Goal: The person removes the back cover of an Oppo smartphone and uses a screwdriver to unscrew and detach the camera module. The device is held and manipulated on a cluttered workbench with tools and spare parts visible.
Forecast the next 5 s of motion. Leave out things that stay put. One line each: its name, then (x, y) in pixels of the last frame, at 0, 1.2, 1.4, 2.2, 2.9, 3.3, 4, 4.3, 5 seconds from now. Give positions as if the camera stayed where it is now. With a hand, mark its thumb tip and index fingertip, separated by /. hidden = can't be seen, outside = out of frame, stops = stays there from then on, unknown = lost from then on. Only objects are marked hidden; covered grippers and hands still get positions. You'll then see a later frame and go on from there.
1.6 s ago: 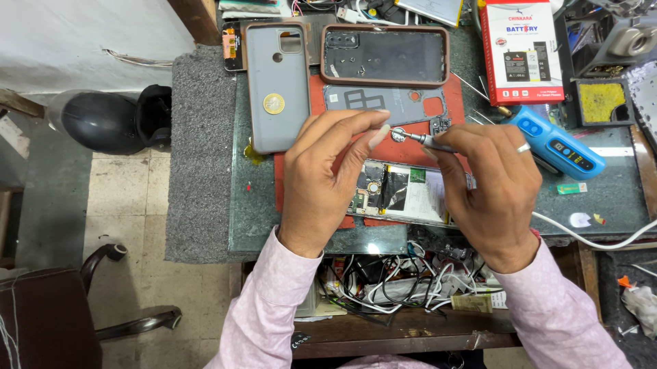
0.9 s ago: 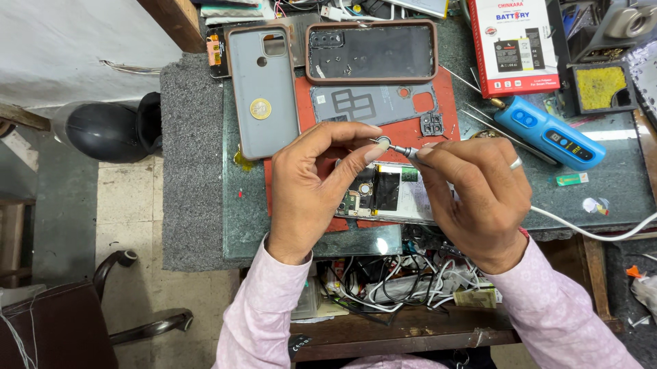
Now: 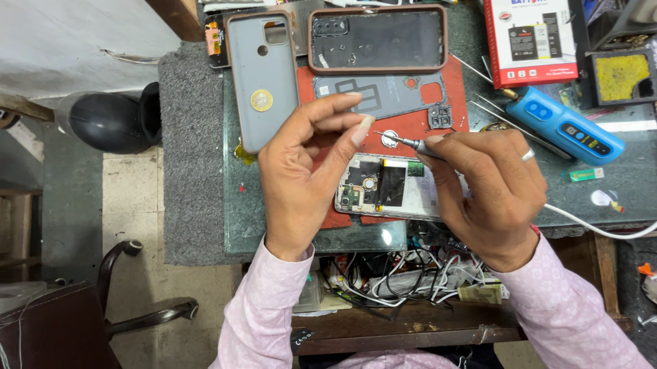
silver precision screwdriver with red cap: (431, 149) (434, 151) (442, 145) (469, 125) (493, 143) (479, 150) (466, 162) (459, 179) (473, 159)
black square camera lens cover: (439, 116) (439, 116) (439, 116) (436, 113) (414, 148) (407, 166) (390, 165) (386, 169) (419, 180)
left hand: (364, 132)/(355, 99) (377, 147)/(374, 120) (383, 152)/(369, 99) (323, 107)/(327, 90) (402, 185)/(403, 137) (411, 195)/(420, 140) (403, 187)/(382, 148) (402, 191)/(374, 150) (407, 199)/(408, 166)
right hand: (429, 150)/(437, 142) (435, 151)/(432, 140) (448, 145)/(446, 134) (448, 133)/(452, 107) (440, 147)/(436, 142) (434, 161)/(429, 156) (425, 168)/(420, 161) (416, 179)/(410, 171) (432, 167)/(430, 164)

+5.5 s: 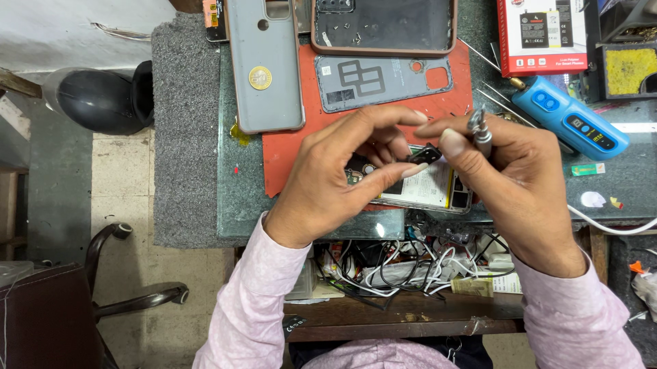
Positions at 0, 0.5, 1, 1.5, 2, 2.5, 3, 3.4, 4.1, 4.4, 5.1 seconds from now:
silver precision screwdriver with red cap: (483, 138) (461, 155) (422, 191) (389, 188) (389, 187) (386, 191) (378, 219) (402, 174) (427, 145) (391, 159) (358, 160)
black square camera lens cover: (424, 156) (405, 157) (345, 185) stops
left hand: (411, 173)/(417, 120) (397, 178)/(402, 139) (342, 203)/(337, 171) (340, 203)/(336, 167) (330, 191)/(332, 166) (329, 199)/(332, 170) (321, 199)/(331, 175) (331, 203)/(331, 178) (340, 195)/(331, 177) (344, 201)/(333, 174) (345, 200)/(331, 176)
right hand: (445, 143)/(428, 140) (426, 164)/(429, 167) (391, 181)/(387, 162) (376, 199)/(359, 167) (364, 196)/(357, 163) (371, 198)/(361, 164) (361, 207)/(353, 185) (389, 196)/(377, 153) (432, 146)/(469, 116) (392, 154)/(402, 116) (379, 162)/(351, 126)

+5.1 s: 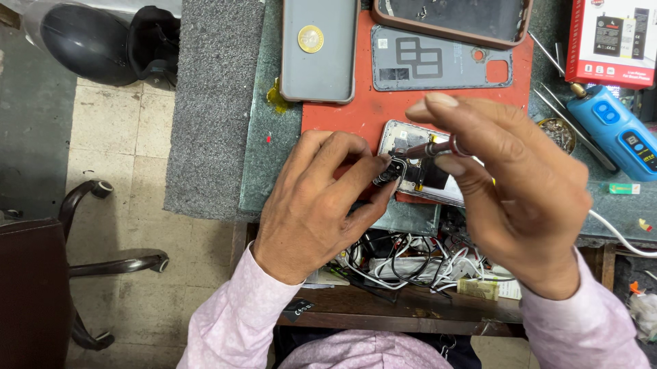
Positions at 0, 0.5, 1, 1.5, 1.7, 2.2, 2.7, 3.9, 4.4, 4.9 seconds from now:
silver precision screwdriver with red cap: (433, 149) (429, 142) (417, 148) (441, 135) (502, 119) (517, 121) (508, 131) (514, 146) (513, 154) (511, 163)
left hand: (390, 189)/(381, 161) (393, 194)/(381, 162) (393, 193)/(380, 163) (398, 194)/(380, 159) (404, 195)/(386, 146) (437, 165)/(444, 135) (430, 166)/(435, 152) (413, 166)/(408, 158) stops
right hand: (450, 153)/(444, 108) (421, 150)/(431, 113) (414, 146)/(424, 120) (431, 150)/(462, 92) (470, 125)/(550, 74) (501, 118)/(570, 83) (494, 126)/(562, 89) (512, 147)/(577, 132) (518, 151)/(571, 148) (526, 157)/(557, 157)

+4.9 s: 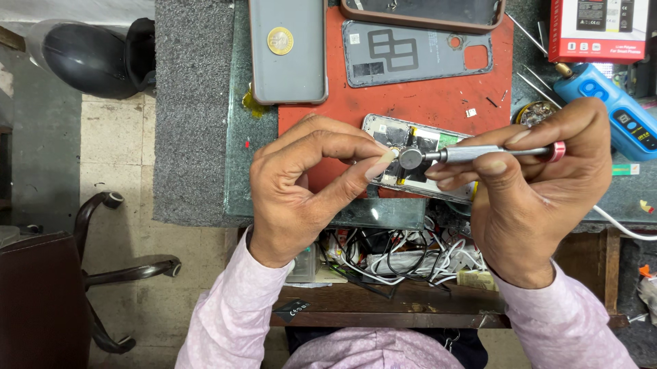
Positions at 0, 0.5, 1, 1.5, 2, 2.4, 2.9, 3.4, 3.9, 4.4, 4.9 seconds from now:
silver precision screwdriver with red cap: (480, 154) (483, 139) (386, 162) (377, 162) (367, 164) (372, 154) (421, 136) (470, 117) (464, 129) (451, 160) (439, 186)
left hand: (379, 168)/(375, 157) (358, 155)/(356, 111) (293, 121)/(329, 107) (292, 124)/(332, 108) (286, 118)/(331, 107) (287, 114)/(332, 107) (294, 114)/(333, 105) (389, 165)/(381, 122) (387, 155)/(379, 147) (366, 140)/(357, 147) (361, 141)/(352, 143)
right hand: (492, 147)/(528, 145) (457, 145)/(527, 95) (373, 165)/(380, 120) (363, 165)/(368, 120) (371, 169)/(364, 149) (372, 165)/(363, 147) (364, 174)/(357, 138) (450, 124)/(525, 87) (449, 133)/(519, 101) (439, 159)/(514, 148) (422, 187)/(468, 183)

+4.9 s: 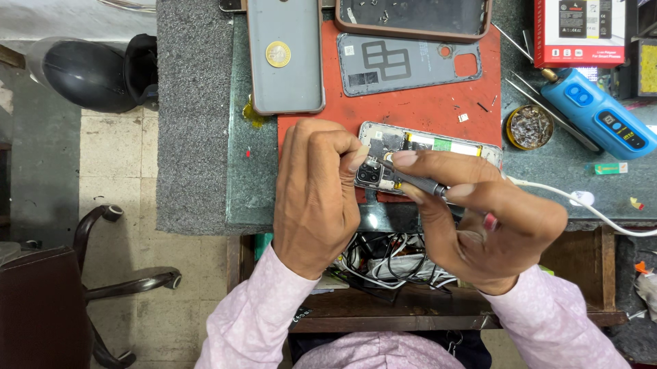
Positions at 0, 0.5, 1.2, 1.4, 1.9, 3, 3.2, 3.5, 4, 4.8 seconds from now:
silver precision screwdriver with red cap: (431, 187) (444, 162) (443, 163) (442, 165) (440, 169) (409, 102) (402, 102) (389, 101) stops
left hand: (355, 147)/(347, 149) (338, 140)/(339, 155) (343, 141)/(344, 150) (346, 141)/(345, 153) (351, 142)/(345, 150) (333, 130)/(338, 109) (332, 132)/(338, 109) (333, 131)/(337, 110) (330, 145)/(335, 109) (332, 145)/(337, 111)
right hand: (416, 188)/(458, 183) (440, 168)/(502, 155) (440, 167)/(497, 158) (439, 168)/(503, 156) (440, 167)/(491, 160) (397, 103)/(431, 54) (394, 103)/(423, 52) (386, 105)/(394, 49) (371, 105)/(370, 75) (383, 92)/(370, 69)

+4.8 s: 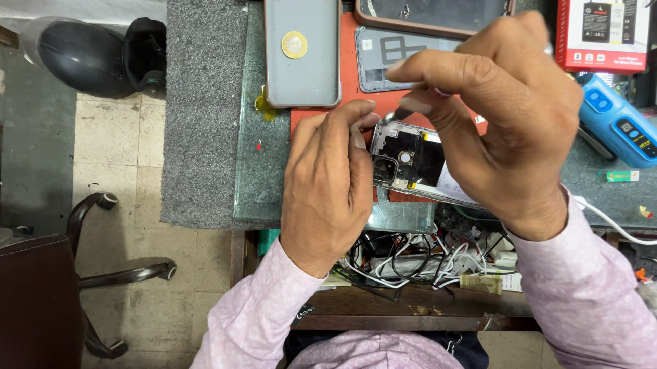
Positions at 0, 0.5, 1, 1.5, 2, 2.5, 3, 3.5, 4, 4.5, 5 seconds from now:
silver precision screwdriver with red cap: (419, 100) (463, 86) (480, 130) (468, 158) (476, 156) (472, 168) (504, 145) (498, 147) (497, 148) (494, 154) (483, 154)
left hand: (354, 141)/(362, 107) (386, 142)/(375, 107) (406, 157)/(409, 136) (395, 163)/(399, 152) (407, 163)/(400, 149) (404, 164)/(400, 153) (380, 143)/(369, 138) (387, 157)/(382, 146) (389, 159)/(387, 147) (392, 162)/(386, 151) (387, 159)/(383, 149)
right hand: (415, 89)/(407, 65) (450, 97)/(500, 32) (467, 130)/(541, 102) (449, 162)/(527, 147) (461, 160)/(549, 148) (455, 169)/(535, 154) (489, 143)/(562, 131) (485, 146)/(551, 129) (484, 148)/(550, 126) (495, 150)/(548, 141) (477, 150)/(535, 135)

